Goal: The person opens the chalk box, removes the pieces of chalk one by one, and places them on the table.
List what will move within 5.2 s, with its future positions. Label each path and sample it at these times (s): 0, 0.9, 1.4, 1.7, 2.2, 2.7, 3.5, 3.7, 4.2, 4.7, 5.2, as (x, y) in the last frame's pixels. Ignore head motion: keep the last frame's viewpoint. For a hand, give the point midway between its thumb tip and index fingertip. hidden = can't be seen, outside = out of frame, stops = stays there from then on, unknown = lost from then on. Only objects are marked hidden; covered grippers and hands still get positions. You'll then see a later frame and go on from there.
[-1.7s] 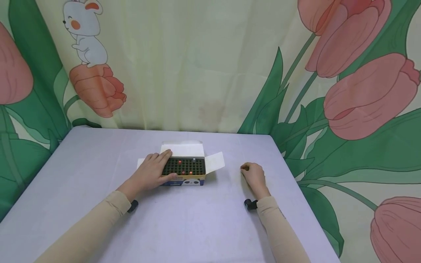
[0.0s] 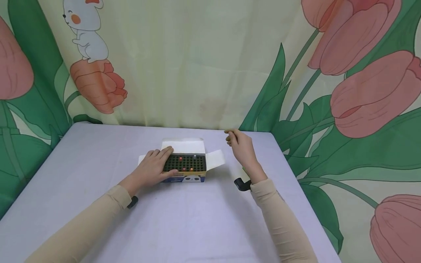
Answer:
light orange chalk stick: (191, 169) (191, 169) (190, 170) (190, 169) (190, 168) (191, 168) (191, 166) (191, 165) (193, 164) (196, 161) (207, 154)
right hand: (229, 133) (191, 171) (192, 172) (191, 172) (191, 170) (191, 168) (191, 163) (191, 161) (193, 157) (197, 151) (210, 144)

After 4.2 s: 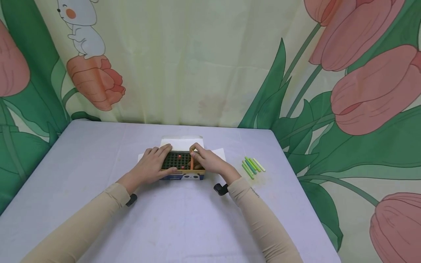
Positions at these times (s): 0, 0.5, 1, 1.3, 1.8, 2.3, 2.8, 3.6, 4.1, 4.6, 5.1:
light orange chalk stick: (192, 162) (195, 159) (206, 152) (212, 151) (225, 152) (238, 160) (242, 169) stops
right hand: (192, 155) (196, 149) (209, 142) (215, 141) (226, 140) (238, 150) (240, 159) (242, 161) (238, 145) (211, 143) (192, 153)

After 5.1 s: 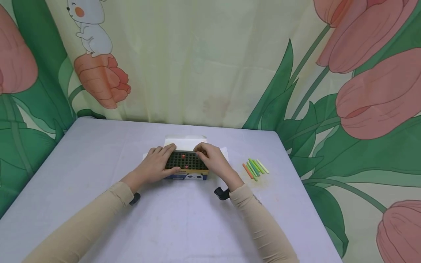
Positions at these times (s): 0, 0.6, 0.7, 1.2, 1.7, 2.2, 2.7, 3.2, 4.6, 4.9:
pinkish red chalk stick: (187, 167) (187, 167) (186, 167) (186, 167) (185, 165) (185, 163) (188, 162) (191, 159) (235, 160) (236, 172)
right hand: (196, 153) (189, 168) (188, 169) (187, 169) (186, 167) (186, 163) (190, 155) (196, 152) (238, 151) (237, 163)

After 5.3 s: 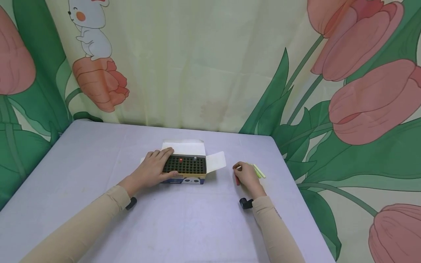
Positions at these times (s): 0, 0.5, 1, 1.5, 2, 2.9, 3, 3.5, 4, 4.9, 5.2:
right hand: (236, 170) (242, 169) (243, 169) (244, 167) (239, 148) (192, 154) (188, 158) (182, 162) (182, 161) (182, 158) (183, 155)

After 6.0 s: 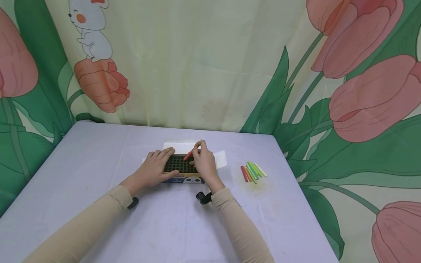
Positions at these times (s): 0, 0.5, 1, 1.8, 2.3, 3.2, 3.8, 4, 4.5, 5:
red-orange chalk stick: (189, 154) (195, 152) (213, 149) (229, 160) (235, 169) (241, 179) (244, 178) stops
right hand: (195, 147) (203, 143) (217, 138) (231, 150) (234, 159) (241, 170) (242, 169) (243, 168) (240, 151) (223, 139)

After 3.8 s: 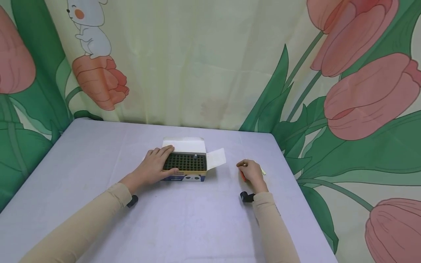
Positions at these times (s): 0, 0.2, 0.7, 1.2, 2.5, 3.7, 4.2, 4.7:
right hand: (241, 167) (242, 166) (239, 149) (223, 137) (196, 155) (196, 153) (196, 151) (198, 148)

